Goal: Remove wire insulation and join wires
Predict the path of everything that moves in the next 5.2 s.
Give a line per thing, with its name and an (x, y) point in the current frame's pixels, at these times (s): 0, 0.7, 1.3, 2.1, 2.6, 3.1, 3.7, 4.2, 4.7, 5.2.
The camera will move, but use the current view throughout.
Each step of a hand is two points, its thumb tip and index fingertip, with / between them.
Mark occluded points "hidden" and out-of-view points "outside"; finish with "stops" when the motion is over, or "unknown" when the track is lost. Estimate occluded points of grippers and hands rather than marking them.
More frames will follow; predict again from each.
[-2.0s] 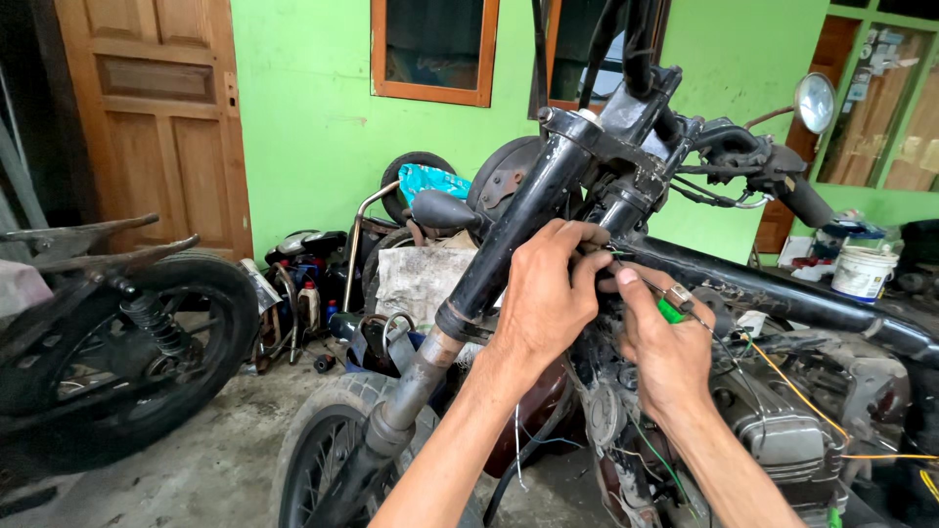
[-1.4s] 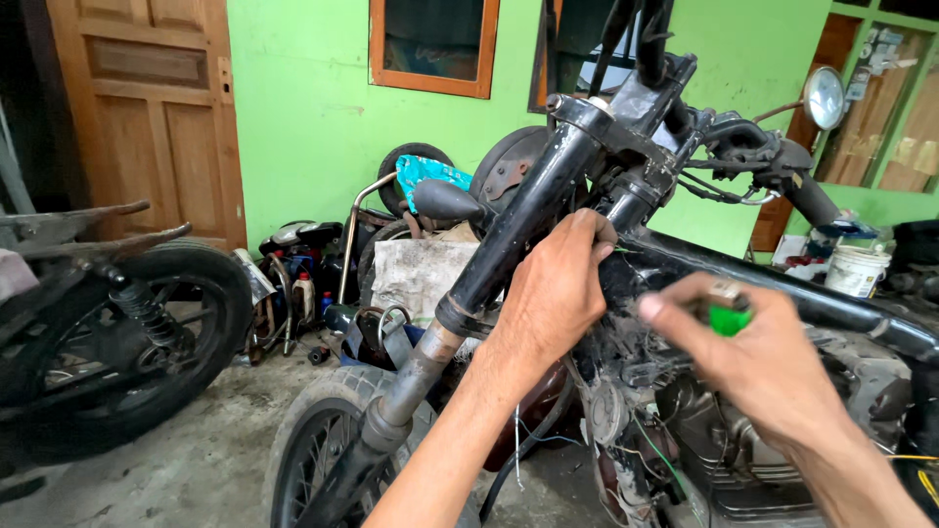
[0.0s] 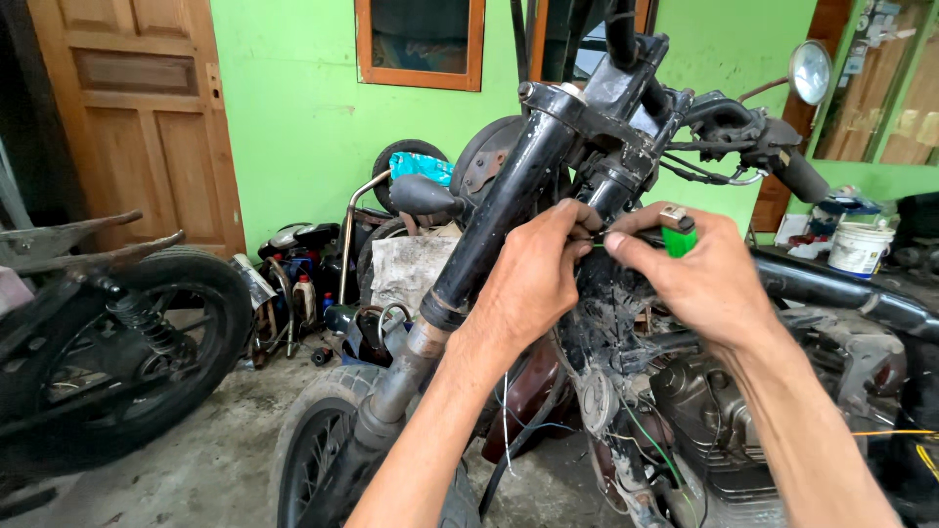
green lighter: (678, 233) (664, 225) (657, 225) (704, 220) (708, 247) (761, 359) (749, 366) (771, 383) stops
left hand: (578, 243)/(595, 226) (563, 247)/(587, 197) (555, 252)/(592, 195) (556, 246)/(593, 182) (558, 250)/(585, 187) (557, 251)/(588, 188) (556, 252)/(587, 189) (572, 246)/(587, 182) (564, 247)/(587, 184) (563, 246)/(584, 187)
right hand: (613, 240)/(611, 237) (607, 246)/(607, 236) (609, 216)/(611, 217) (652, 165)/(682, 165) (679, 268)/(697, 227) (791, 396)/(762, 340) (737, 396)/(749, 342) (602, 215)/(604, 203) (654, 203)/(657, 206) (622, 206)/(643, 187)

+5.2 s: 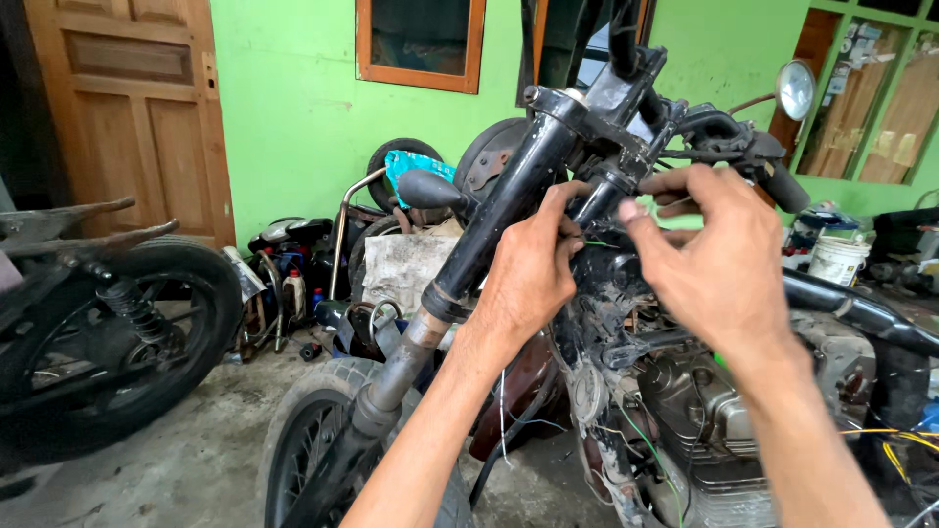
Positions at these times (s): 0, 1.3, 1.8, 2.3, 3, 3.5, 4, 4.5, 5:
thin green wire: (597, 245) (588, 251) (598, 255) (582, 241) (576, 252) (578, 253) stops
left hand: (565, 246)/(588, 191) (569, 251)/(585, 243) (572, 252)/(582, 218) (587, 263)/(571, 240) (589, 283)/(581, 278) (595, 287)/(586, 288) (596, 289)/(588, 293) (606, 300)/(588, 296) (610, 298)/(590, 279)
right hand: (625, 209)/(644, 192) (703, 288)/(721, 292) (624, 263)/(619, 259) (637, 254)/(624, 250) (623, 271)/(611, 268) (621, 271)/(606, 261) (626, 279)/(610, 272) (632, 286)/(615, 280) (629, 281)/(614, 284)

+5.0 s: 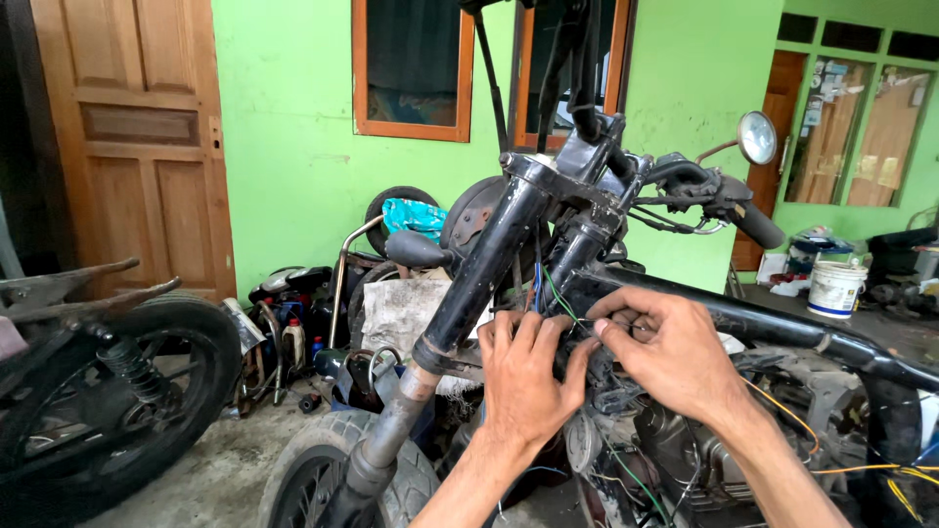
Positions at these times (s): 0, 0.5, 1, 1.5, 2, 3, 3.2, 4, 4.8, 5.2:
left hand: (587, 342)/(568, 324) (586, 337)/(573, 325) (591, 334)/(569, 322) (578, 326)/(573, 323) (564, 328)/(564, 328) (573, 338)/(574, 333) (572, 340)/(571, 335) (570, 337)/(572, 304) (581, 327)/(577, 314) (587, 318)/(591, 298)
right hand: (604, 325)/(591, 329) (607, 326)/(592, 328) (608, 324)/(593, 326) (605, 324)/(591, 330) (596, 327)/(582, 335) (601, 336)/(586, 340) (604, 335)/(591, 340) (592, 322)/(595, 294) (605, 327)/(604, 317) (614, 320)/(611, 310)

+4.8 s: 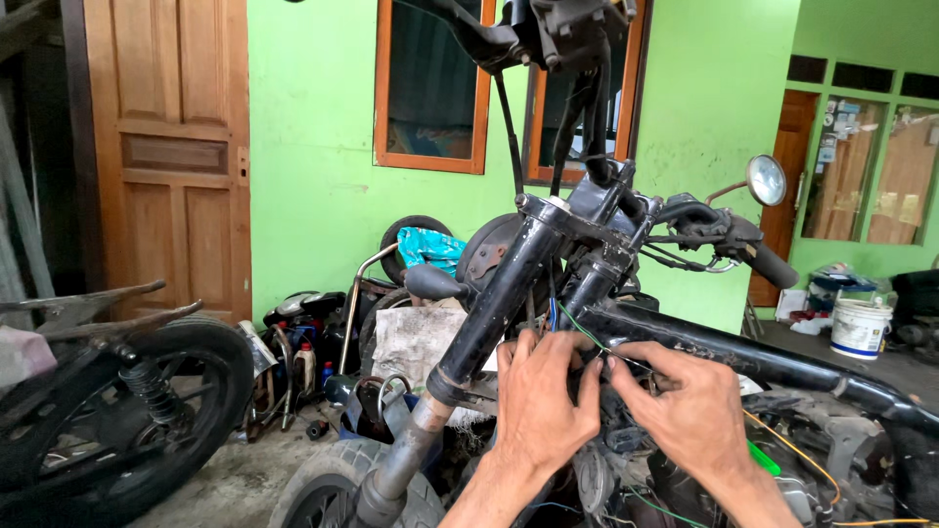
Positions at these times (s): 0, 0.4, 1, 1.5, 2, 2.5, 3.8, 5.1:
thin green wire: (581, 327) (576, 323) (598, 340) (572, 317) (572, 317) hidden (589, 333) hidden
left hand: (594, 366)/(590, 352) (599, 357)/(604, 337) (595, 359)/(610, 334) (600, 353)/(608, 343) (597, 354)/(611, 346) (601, 356)/(609, 342) (593, 370)/(602, 358) (586, 349)/(584, 344)
right hand: (617, 366)/(616, 356) (627, 360)/(623, 349) (625, 360)/(633, 357) (644, 362)/(632, 373) (606, 372)/(610, 366) (610, 362)/(607, 358) (608, 354)/(607, 354) (606, 362)/(599, 346)

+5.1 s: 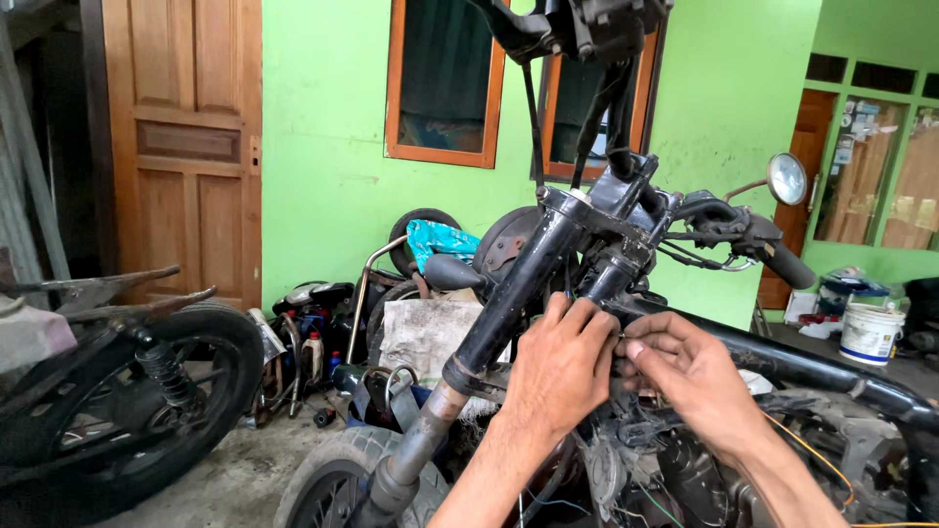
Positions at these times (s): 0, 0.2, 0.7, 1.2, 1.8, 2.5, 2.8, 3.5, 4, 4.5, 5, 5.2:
thin green wire: hidden hidden (615, 340) hidden hidden (604, 332) (600, 330) (596, 326) (596, 327) (605, 334) (617, 336) (619, 339)
left hand: (609, 340)/(607, 335) (611, 336)/(605, 334) (603, 339)/(605, 335) (599, 344)/(602, 341) (598, 342)/(601, 338) (599, 361)/(596, 348) (603, 361)/(595, 346) (601, 352)/(585, 332) (607, 365)/(594, 370) (597, 339)/(590, 328) (602, 334)/(598, 332) (599, 329)/(596, 330)
right hand: (627, 353)/(620, 338) (626, 355)/(619, 338) (613, 358)/(615, 344) (609, 363)/(619, 350) (622, 360)/(614, 354) (625, 352)/(619, 363) (621, 357)/(615, 363) (624, 352)/(615, 359) (625, 354)/(616, 355) (626, 351)/(622, 357) stops

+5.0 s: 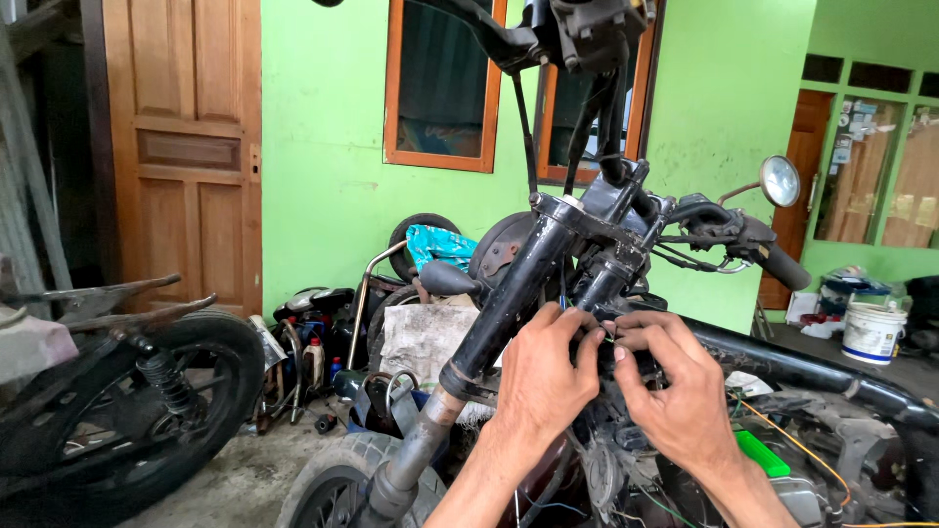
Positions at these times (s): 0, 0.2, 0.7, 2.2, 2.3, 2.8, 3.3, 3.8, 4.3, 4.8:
thin green wire: (612, 336) (613, 338) hidden (589, 330) stops
short black wire piece: hidden hidden hidden (570, 314) (546, 293) (394, 242) (389, 208) (573, 279) (579, 271) (580, 346)
left hand: (597, 334)/(594, 332) (594, 329)/(592, 331) (612, 330)/(607, 348) (550, 282)/(572, 302) (548, 296)/(567, 302) (425, 253)/(435, 223) (448, 237)/(415, 176) (559, 286)/(564, 267) (543, 300)/(566, 281) (556, 336)/(532, 357)

